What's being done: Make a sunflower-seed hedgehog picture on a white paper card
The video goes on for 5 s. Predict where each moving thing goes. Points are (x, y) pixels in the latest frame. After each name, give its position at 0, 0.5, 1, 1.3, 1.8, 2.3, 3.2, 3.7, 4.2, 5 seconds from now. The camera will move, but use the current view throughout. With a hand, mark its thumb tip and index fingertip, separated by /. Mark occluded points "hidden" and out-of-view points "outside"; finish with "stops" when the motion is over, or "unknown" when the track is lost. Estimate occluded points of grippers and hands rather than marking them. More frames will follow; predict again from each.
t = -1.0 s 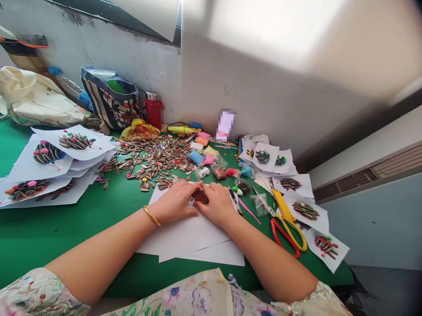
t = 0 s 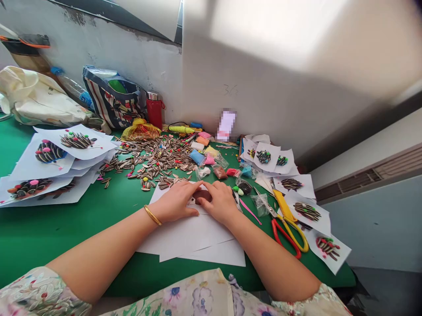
black clay in clear plastic bag: (245, 188) (245, 188) (245, 188) (245, 188) (245, 188) (245, 188) (245, 188) (244, 183) (245, 185) (207, 194)
left hand: (196, 212)/(205, 185) (197, 212)/(205, 186) (196, 213)/(204, 184) (197, 213)/(204, 184) (197, 213)/(204, 184) (196, 213)/(203, 184) (197, 211)/(203, 184) (198, 208)/(203, 184) (198, 209)/(203, 184) (196, 190)/(201, 186)
right hand: (199, 200)/(201, 185) (197, 201)/(201, 185) (204, 201)/(208, 182) (205, 200)/(208, 182) (209, 198)/(212, 181) (207, 199)/(211, 182) (215, 187)/(214, 185) (241, 180)/(243, 179) (244, 185)/(240, 182) (206, 196)/(201, 184)

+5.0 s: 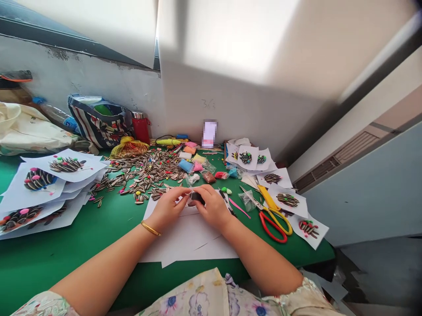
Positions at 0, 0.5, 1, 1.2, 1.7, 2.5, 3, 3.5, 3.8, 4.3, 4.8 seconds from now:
black clay in clear plastic bag: (196, 197) (194, 200) (213, 185) (212, 186) (219, 189) stops
teal clay in clear plastic bag: (233, 173) (233, 173) (233, 173) (233, 173) (232, 172) (195, 188) (190, 190) (194, 194) stops
left hand: (188, 196)/(192, 192) (189, 197)/(192, 203) (184, 196)/(187, 190) (185, 199)/(187, 191) (184, 195)/(187, 190) (183, 193)/(188, 190) (186, 194)/(188, 191) (187, 194)/(189, 191) (188, 195)/(189, 197) (188, 198)/(189, 195) (186, 196)/(188, 192)
right hand: (197, 200)/(192, 190) (194, 203)/(189, 195) (218, 187)/(215, 182) (217, 186)/(213, 180) (229, 171)/(235, 170) (197, 192)/(192, 185) (191, 194)/(186, 186) (189, 199)/(188, 187) (188, 201)/(187, 193) (192, 199)/(189, 197) (190, 199)/(189, 192)

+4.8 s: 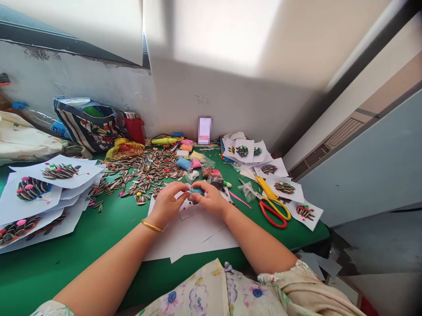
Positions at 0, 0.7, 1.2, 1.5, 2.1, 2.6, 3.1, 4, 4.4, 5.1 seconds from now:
teal clay in clear plastic bag: (194, 191) (196, 191) (203, 196) (207, 214) (197, 215) (196, 193) (196, 193) (193, 194) (198, 187) (221, 171)
left hand: (188, 192)/(189, 189) (189, 193)/(190, 191) (196, 196)/(195, 195) (196, 215)/(195, 212) (192, 215)/(192, 215) (194, 194)/(196, 192) (192, 198)/(192, 198) (190, 196)/(194, 194) (183, 187)/(186, 184) (182, 184)/(182, 182)
right hand: (193, 195)/(191, 189) (191, 193)/(192, 194) (195, 197)/(198, 194) (198, 217)/(201, 213) (193, 217)/(197, 213) (193, 194)/(199, 191) (195, 198)/(198, 197) (193, 191)/(197, 195) (198, 185)/(201, 188) (216, 173)/(216, 171)

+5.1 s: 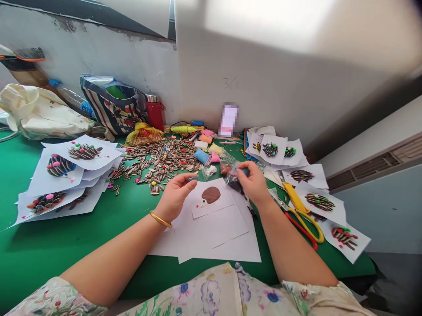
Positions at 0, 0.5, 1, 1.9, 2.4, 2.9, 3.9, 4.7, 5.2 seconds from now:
black clay in clear plastic bag: (235, 184) (236, 183) (220, 184) (209, 190) (210, 191) (233, 175) (237, 175) stops
small blue-grey lump of clay: (193, 177) (196, 183) (200, 186) hidden hidden (196, 180) (202, 186) (206, 189) (205, 188)
left hand: (198, 180)/(197, 178) (200, 184)/(195, 183) (202, 187)/(203, 186) (202, 191)/(203, 193) (202, 192)/(204, 194) (198, 181)/(198, 175) (203, 187)/(200, 184) (207, 196)/(205, 187) (204, 188)/(201, 194)
right hand: (237, 172)/(237, 170) (233, 180)/(237, 178) (220, 187)/(218, 182) (212, 192)/(208, 191) (209, 193)/(207, 193) (236, 178)/(232, 170) (203, 189)/(200, 189) (208, 191)/(209, 191) (209, 189)/(210, 189)

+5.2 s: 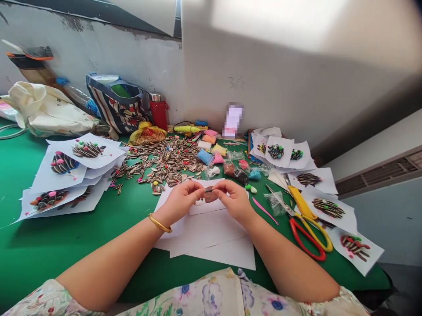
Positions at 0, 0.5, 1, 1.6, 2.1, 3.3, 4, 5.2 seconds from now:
left hand: (207, 190)/(204, 196) (214, 199)/(213, 198) (211, 193)/(210, 200) (210, 190)/(208, 201) (211, 194)/(207, 191) (205, 186)/(200, 181) (210, 192)/(205, 184) (211, 191)/(206, 184)
right hand: (212, 191)/(213, 191) (205, 198)/(214, 199) (208, 197)/(205, 196) (211, 196)/(207, 190) (208, 197)/(205, 193) (215, 189)/(213, 192) (207, 198)/(206, 187) (211, 193)/(208, 193)

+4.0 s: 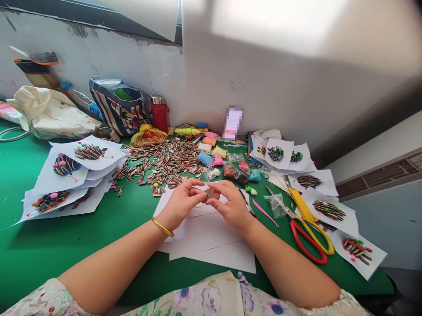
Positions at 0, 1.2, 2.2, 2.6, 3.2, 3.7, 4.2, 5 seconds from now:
left hand: (210, 194)/(205, 186) (211, 193)/(206, 186) (210, 193)/(206, 187) (206, 185)/(201, 190) (209, 192)/(204, 184) (206, 185)/(206, 191) (208, 190)/(206, 183) (207, 189)/(203, 200)
right hand: (207, 200)/(206, 189) (211, 195)/(208, 195) (207, 198)/(204, 192) (217, 191)/(211, 186) (206, 200)/(203, 191) (216, 191)/(208, 186) (206, 200)/(202, 193) (215, 193)/(209, 192)

